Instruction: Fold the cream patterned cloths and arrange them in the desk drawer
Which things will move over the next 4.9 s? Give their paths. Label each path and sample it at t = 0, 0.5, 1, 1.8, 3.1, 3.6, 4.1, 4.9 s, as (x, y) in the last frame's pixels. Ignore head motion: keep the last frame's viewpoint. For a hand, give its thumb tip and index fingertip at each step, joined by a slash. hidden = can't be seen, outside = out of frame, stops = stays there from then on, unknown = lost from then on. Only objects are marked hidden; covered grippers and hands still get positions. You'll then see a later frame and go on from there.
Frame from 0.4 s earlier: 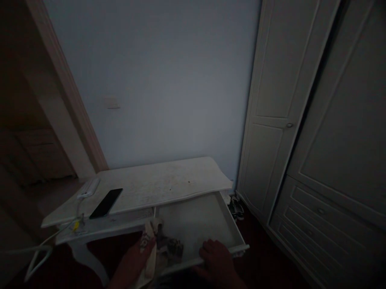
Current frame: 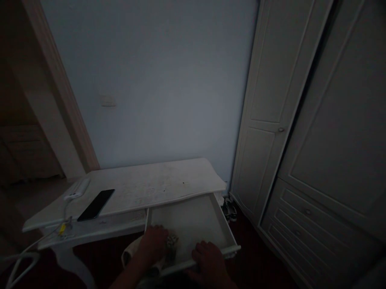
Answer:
cream patterned cloth: (156, 251) (161, 245) (164, 230) (184, 223) (178, 246) (180, 223) (186, 240) (191, 218)
left hand: (165, 243)/(166, 236) (172, 246)/(174, 233) (171, 221)/(174, 212) (194, 216)/(195, 210) (187, 253)/(191, 242) (192, 217)/(193, 211) (198, 245)/(200, 236) (199, 212)/(202, 205)

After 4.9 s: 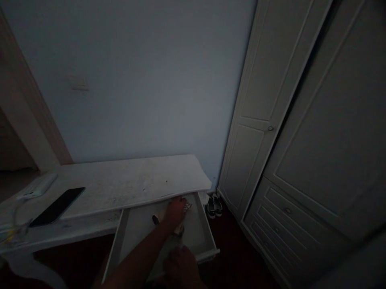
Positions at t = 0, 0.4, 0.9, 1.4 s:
cream patterned cloth: (173, 218) (182, 224) (174, 225) (154, 248)
left hand: (181, 211)/(185, 204) (195, 228)/(199, 216) (192, 225)/(190, 214) (161, 243)/(164, 221)
right hand: (156, 278)/(166, 266) (159, 262)/(165, 263) (158, 268)/(165, 261) (157, 261)/(163, 239)

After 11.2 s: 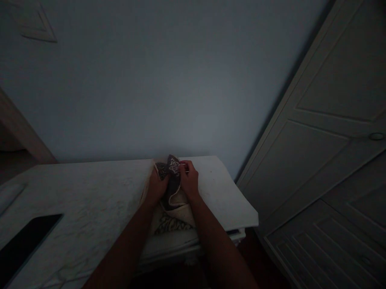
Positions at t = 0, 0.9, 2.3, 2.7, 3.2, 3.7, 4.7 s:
cream patterned cloth: (171, 199) (170, 193) (186, 195) (182, 198) (182, 200) (179, 194) (190, 206)
right hand: (181, 165)/(179, 164) (182, 165)/(190, 154) unknown

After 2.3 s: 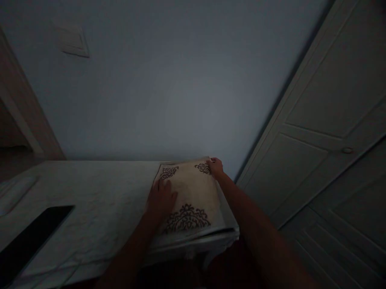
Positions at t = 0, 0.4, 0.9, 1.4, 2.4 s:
cream patterned cloth: (186, 197) (183, 199) (183, 200) (181, 194) (192, 204)
left hand: (174, 192)/(169, 183) (155, 244)/(163, 226) (147, 229)/(152, 224) (146, 213)/(145, 213) (154, 192)/(154, 185)

